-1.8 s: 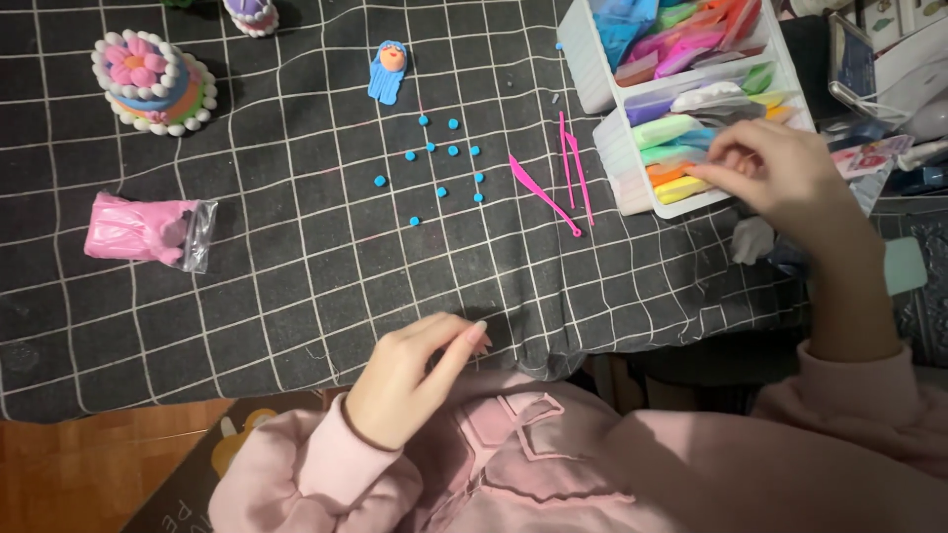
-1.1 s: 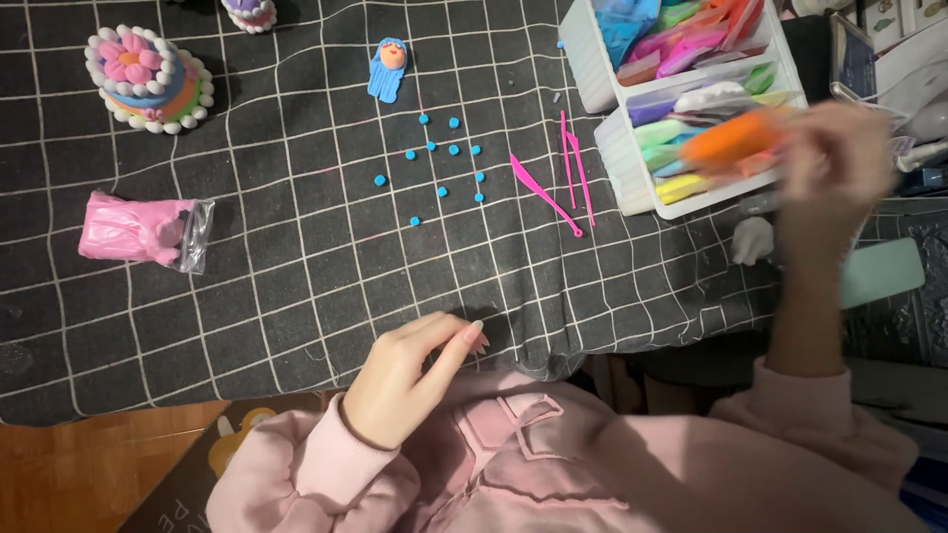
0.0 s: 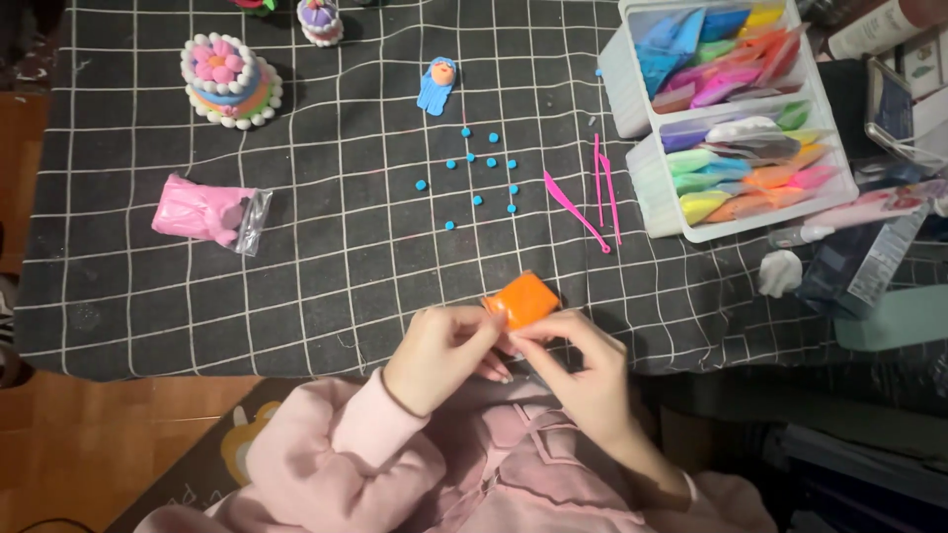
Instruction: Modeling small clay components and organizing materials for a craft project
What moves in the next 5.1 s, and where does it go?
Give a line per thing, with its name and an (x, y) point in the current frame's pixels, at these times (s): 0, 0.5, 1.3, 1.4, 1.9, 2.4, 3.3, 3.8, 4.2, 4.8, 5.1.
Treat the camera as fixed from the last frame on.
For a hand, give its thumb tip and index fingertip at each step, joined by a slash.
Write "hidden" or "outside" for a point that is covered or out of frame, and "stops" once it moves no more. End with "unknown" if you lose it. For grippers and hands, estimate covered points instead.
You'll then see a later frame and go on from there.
bag of orange clay: (520, 302) (511, 286) (506, 287) (506, 286) (511, 272) (510, 278) (513, 277) (515, 280) stops
left hand: (507, 320)/(514, 345) (522, 300)/(529, 318) (525, 309)/(529, 321) (519, 314)/(528, 323) (498, 313)/(508, 322) (476, 314)/(485, 322) (519, 288)/(502, 306) (527, 292)/(510, 308) (524, 296)/(508, 310) (526, 304)/(514, 313) (524, 304)/(512, 312)
right hand: (517, 336)/(523, 326) (519, 311)/(508, 271) (535, 315)/(506, 283) (535, 316)/(503, 285) (513, 320)/(487, 299) (501, 308)/(504, 260) (518, 311)/(516, 267) (528, 309)/(523, 268) stops

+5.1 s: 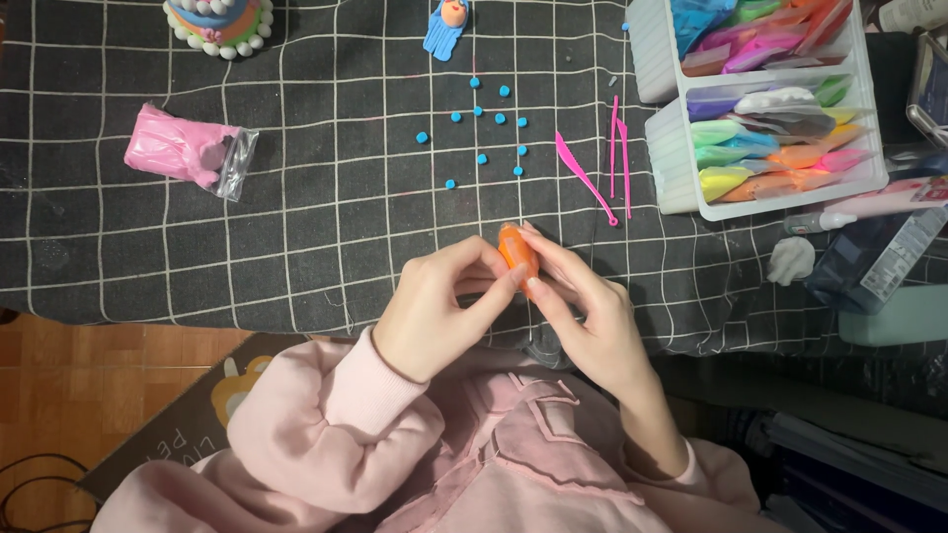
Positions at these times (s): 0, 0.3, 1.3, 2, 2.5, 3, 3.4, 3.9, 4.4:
bag of orange clay: (517, 253) (513, 254) (511, 265) (517, 266) (519, 279) (515, 280) (513, 293) (514, 296) (504, 319)
left hand: (526, 274)/(513, 282) (520, 281)/(504, 294) (512, 299)/(499, 309) (525, 286)/(528, 234) (524, 301)/(529, 248) (521, 305)/(526, 250) (527, 317)/(528, 258) (530, 321)/(532, 259) (519, 346)/(539, 300)
right hand: (533, 285)/(523, 234) (526, 293)/(530, 257) (552, 268)/(560, 284) (548, 278)/(543, 254) (547, 286)/(543, 268) (548, 292)/(542, 271) (538, 300)/(535, 285) (558, 303)/(539, 280) (537, 331)/(528, 307)

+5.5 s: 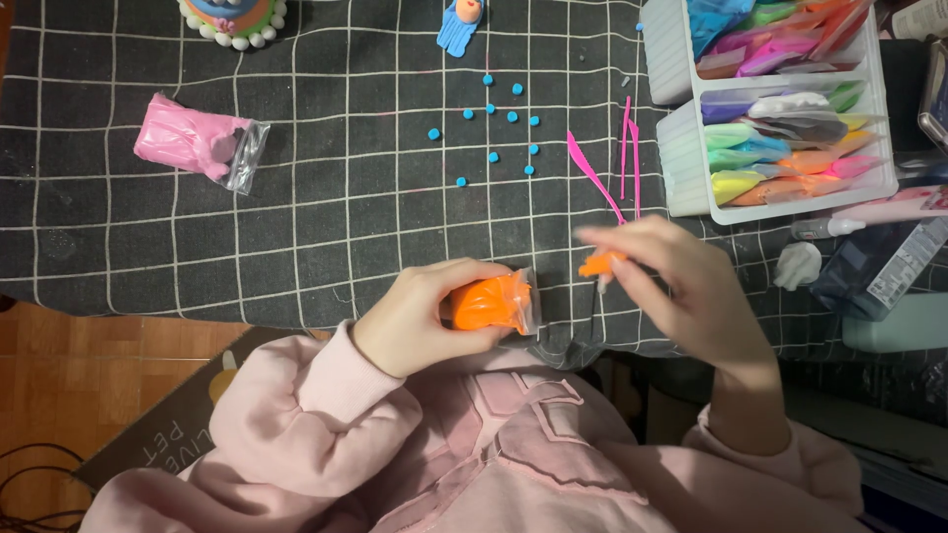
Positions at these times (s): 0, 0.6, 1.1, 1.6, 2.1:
bag of orange clay: (492, 302) (475, 287) (497, 282) (497, 281) (500, 271)
left hand: (498, 332)/(512, 280) (495, 319)/(496, 249) (513, 310)/(508, 248) (523, 309)/(506, 245) (520, 286)/(503, 247)
right hand: (610, 267)/(588, 233) (602, 248)/(570, 232) (520, 313)/(535, 267) (512, 310)/(512, 267) (527, 287)/(539, 288)

